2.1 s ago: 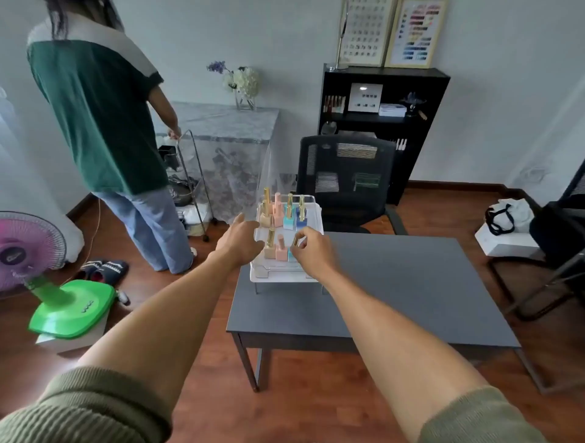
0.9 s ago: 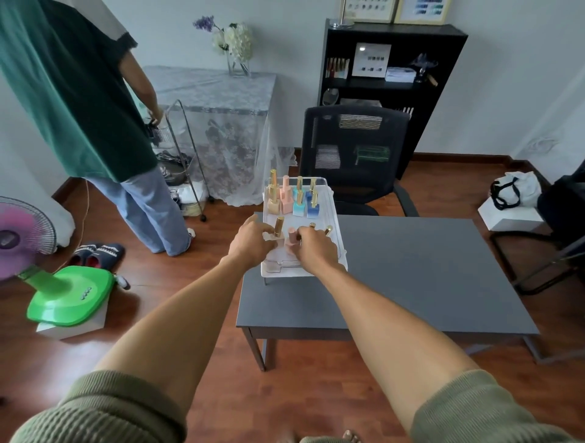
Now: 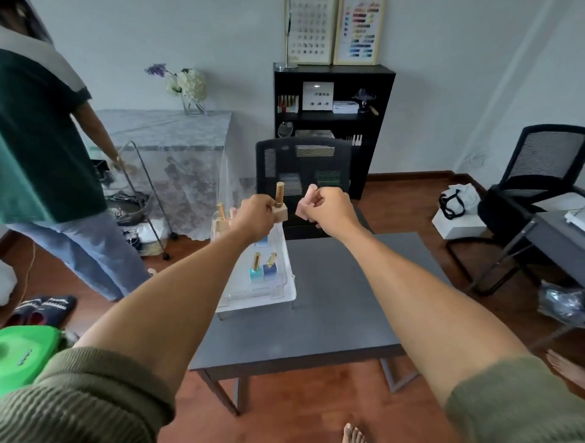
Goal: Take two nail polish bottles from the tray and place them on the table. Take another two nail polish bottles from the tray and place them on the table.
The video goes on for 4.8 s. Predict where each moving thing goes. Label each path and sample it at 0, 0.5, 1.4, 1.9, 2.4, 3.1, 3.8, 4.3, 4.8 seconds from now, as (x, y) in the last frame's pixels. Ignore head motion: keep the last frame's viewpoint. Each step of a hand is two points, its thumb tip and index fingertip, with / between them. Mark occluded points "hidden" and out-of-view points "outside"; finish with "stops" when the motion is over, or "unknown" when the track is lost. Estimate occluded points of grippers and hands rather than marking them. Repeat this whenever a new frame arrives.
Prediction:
beige nail polish bottle with gold cap: (279, 208) (328, 223) (325, 266) stops
pink nail polish bottle: (305, 206) (351, 221) (342, 262) stops
turquoise nail polish bottle with gold cap: (256, 271) (256, 271) (256, 271) (256, 271) (256, 271) (256, 271) (256, 271) (257, 267) (252, 258)
dark blue nail polish bottle with gold cap: (270, 267) (270, 267) (270, 267) (270, 267) (270, 267) (270, 267) (270, 267) (272, 265) (273, 255)
left hand: (278, 213)/(277, 210) (330, 230)/(326, 225) (318, 271)/(323, 267) (318, 270)/(323, 264) (324, 257)/(315, 236) (292, 241)/(281, 220) (253, 268)/(244, 245) (257, 274)/(252, 262) (256, 265)/(249, 253)
right hand: (307, 203)/(309, 212) (352, 223)/(354, 224) (345, 263)/(345, 263) (342, 266)/(340, 263) (349, 247)/(347, 241) (325, 239)/(328, 223) (282, 266)/(284, 248) (272, 274)/(272, 262) (268, 263)/(273, 261)

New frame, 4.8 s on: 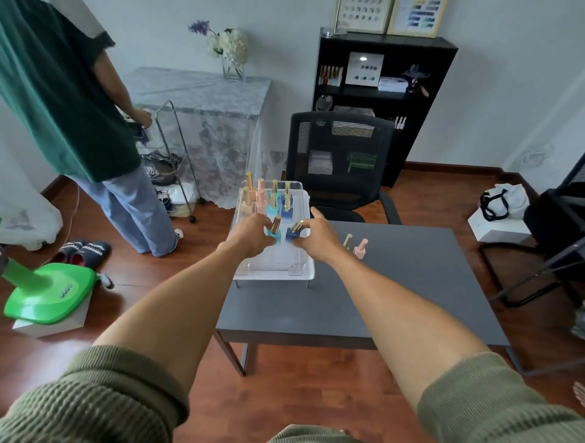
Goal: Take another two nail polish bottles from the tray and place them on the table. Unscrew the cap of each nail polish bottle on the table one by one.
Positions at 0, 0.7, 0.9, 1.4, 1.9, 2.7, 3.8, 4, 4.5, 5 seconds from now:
turquoise nail polish bottle with gold cap: (273, 232) (325, 208) (356, 208) (403, 225) (391, 256) (384, 253) stops
dark blue nail polish bottle with gold cap: (294, 232) (353, 209) (384, 212) (437, 227) (418, 253) (408, 254) stops
left hand: (276, 239)/(270, 226) (327, 213)/(325, 204) (358, 215)/(354, 204) (401, 235)/(400, 225) (388, 262)/(388, 256) (376, 258)/(380, 250) (382, 267)/(373, 260) (367, 272)/(360, 265) (353, 274)/(343, 271) (351, 286)/(335, 267)
right hand: (289, 239)/(293, 237) (351, 212)/(351, 215) (385, 221)/(384, 209) (434, 236)/(437, 229) (416, 261)/(415, 255) (407, 261)/(405, 256) (408, 268)/(411, 266) (399, 272)/(401, 270) (371, 267)/(370, 264) (350, 256)/(345, 249)

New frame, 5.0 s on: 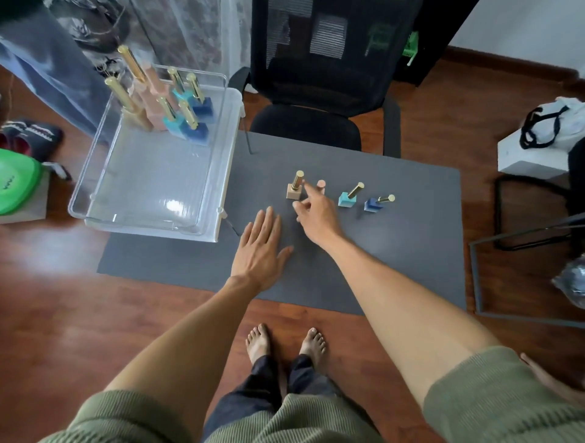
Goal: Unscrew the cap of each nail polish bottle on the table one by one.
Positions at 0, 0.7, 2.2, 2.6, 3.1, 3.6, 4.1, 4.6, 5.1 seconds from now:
beige nail polish bottle with gold cap: (295, 188) (294, 191) (299, 204) (300, 203) (302, 202) (297, 206) (298, 207) (293, 208) (299, 209)
left hand: (289, 244)/(275, 214) (286, 249)/(275, 222) (301, 211)/(301, 208) (303, 209)/(304, 206) (301, 208)/(302, 206) (296, 212)/(298, 210) (296, 213)/(298, 209) (291, 214)/(295, 214) (294, 214)/(298, 216)
right hand: (299, 202)/(296, 191) (304, 198)/(293, 196) (338, 202)/(327, 197) (329, 185)/(342, 214) (336, 204)/(330, 190) (329, 190)/(336, 214) (327, 210)/(327, 204) (320, 199)/(327, 217) (325, 208)/(324, 213)

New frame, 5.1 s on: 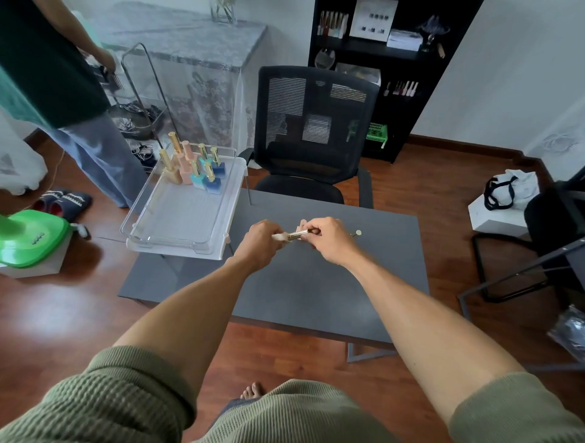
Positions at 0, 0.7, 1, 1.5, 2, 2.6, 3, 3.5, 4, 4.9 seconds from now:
beige nail polish bottle with gold cap: (285, 237) (286, 238) (295, 239) (280, 214) (275, 224) (277, 225) (280, 220) stops
pink nail polish bottle: (301, 236) (301, 236) (301, 236) (301, 236) (301, 236) (301, 236) (301, 236) (301, 236) (301, 237) (304, 247)
left hand: (282, 241)/(284, 242) (286, 244)/(284, 246) (281, 261)/(269, 244) (279, 266)/(264, 242) (278, 268)/(263, 246) (278, 268)/(264, 246) (278, 267)/(263, 246) (278, 268)/(264, 246) (278, 268)/(264, 246) (300, 256)/(300, 249)
right hand: (304, 235)/(304, 239) (301, 232)/(303, 235) (303, 229)/(306, 237) (290, 206)/(290, 211) (281, 218)/(281, 219) (282, 219)/(283, 218) (297, 226)/(299, 228) (304, 237)/(309, 223) (303, 236)/(298, 235) (307, 256)/(307, 250)

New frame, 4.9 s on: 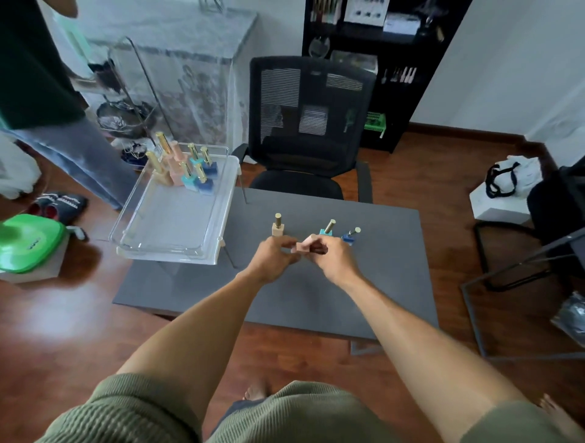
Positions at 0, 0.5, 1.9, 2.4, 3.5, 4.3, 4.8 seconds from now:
pink nail polish bottle: (303, 247) (295, 237) (302, 224) (301, 229) (295, 231) stops
left hand: (298, 256)/(298, 249) (296, 245)/(295, 239) (304, 229)/(303, 225) (304, 233)/(304, 230) (295, 238)/(298, 234) stops
right hand: (306, 257)/(305, 250) (317, 232)/(315, 233) (323, 218)/(323, 214) (321, 214)/(327, 236) (316, 233)/(314, 219) (310, 231)/(314, 224) (312, 236)/(314, 232)

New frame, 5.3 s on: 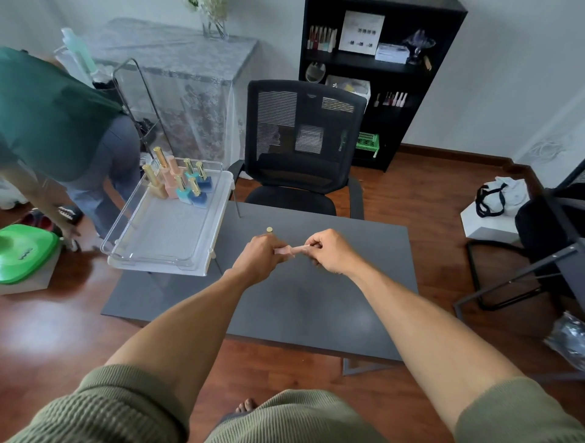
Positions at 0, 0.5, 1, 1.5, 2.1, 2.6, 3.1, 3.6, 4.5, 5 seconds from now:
turquoise nail polish bottle with gold cap: (315, 250) (315, 250) (315, 250) (315, 250) (315, 250) (315, 250) (315, 250) (317, 248) (306, 253) (304, 240)
left hand: (287, 254)/(287, 259) (286, 257)/(284, 257) (276, 277)/(253, 251) (280, 277)/(256, 257) (279, 277)/(256, 257) (279, 277)/(256, 257) (279, 278)/(256, 257) (277, 280)/(257, 258) (289, 264)/(291, 251) (299, 250)/(300, 237)
right hand: (302, 248)/(305, 257) (299, 248)/(301, 250) (303, 245)/(303, 250) (297, 238)/(299, 245) (295, 234)/(296, 239) (290, 236)/(294, 226) (313, 265)/(317, 261) (321, 255)/(317, 246) (310, 259)/(308, 259) (311, 246)/(303, 242)

